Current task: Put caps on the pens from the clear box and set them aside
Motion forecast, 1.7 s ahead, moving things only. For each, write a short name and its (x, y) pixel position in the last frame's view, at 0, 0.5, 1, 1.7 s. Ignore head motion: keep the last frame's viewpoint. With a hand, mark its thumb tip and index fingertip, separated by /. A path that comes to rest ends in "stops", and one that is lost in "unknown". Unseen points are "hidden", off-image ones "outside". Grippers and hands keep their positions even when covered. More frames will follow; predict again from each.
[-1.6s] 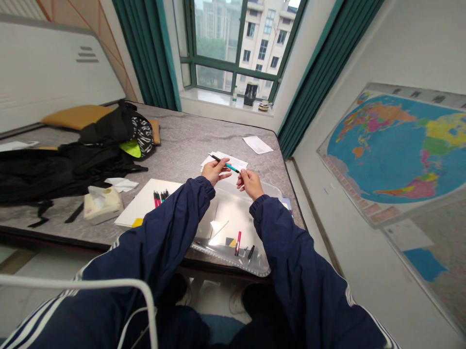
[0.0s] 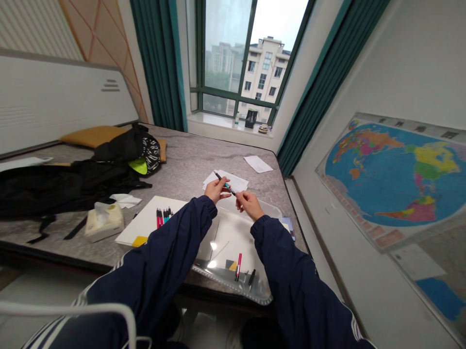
right hand: (237, 194)/(238, 201) (227, 208)/(233, 207) (226, 207)/(235, 209) (226, 207)/(228, 209)

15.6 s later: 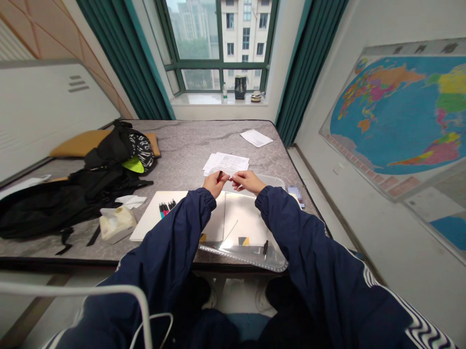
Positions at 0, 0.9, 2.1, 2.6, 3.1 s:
red pen barrel: (220, 177) hidden (227, 187) stops
right hand: (230, 177)/(232, 182) (235, 174)/(236, 176) (234, 175)/(235, 177) (235, 182)/(235, 184) (230, 187)/(235, 190)

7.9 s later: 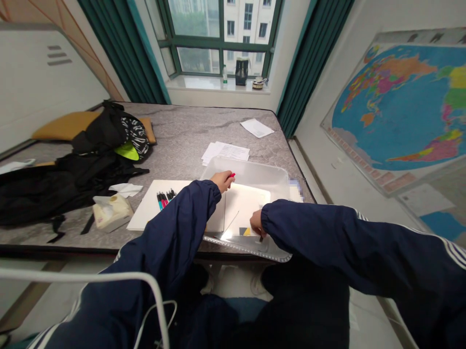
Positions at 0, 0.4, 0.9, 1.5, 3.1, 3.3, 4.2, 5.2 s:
black pen cap: (261, 238) (239, 192) (243, 185) (238, 185) (235, 188) (234, 186) (232, 176) (233, 172)
left hand: (234, 179)/(232, 183) (233, 182)/(236, 181) (244, 186)/(242, 184) (239, 182)/(236, 181) (235, 185)/(234, 184) (235, 185)/(235, 183) (233, 175)/(233, 171) (235, 172)/(234, 171)
right hand: (262, 235)/(258, 233) (240, 196)/(240, 194) (242, 189)/(244, 187) (267, 244)/(264, 246) unknown

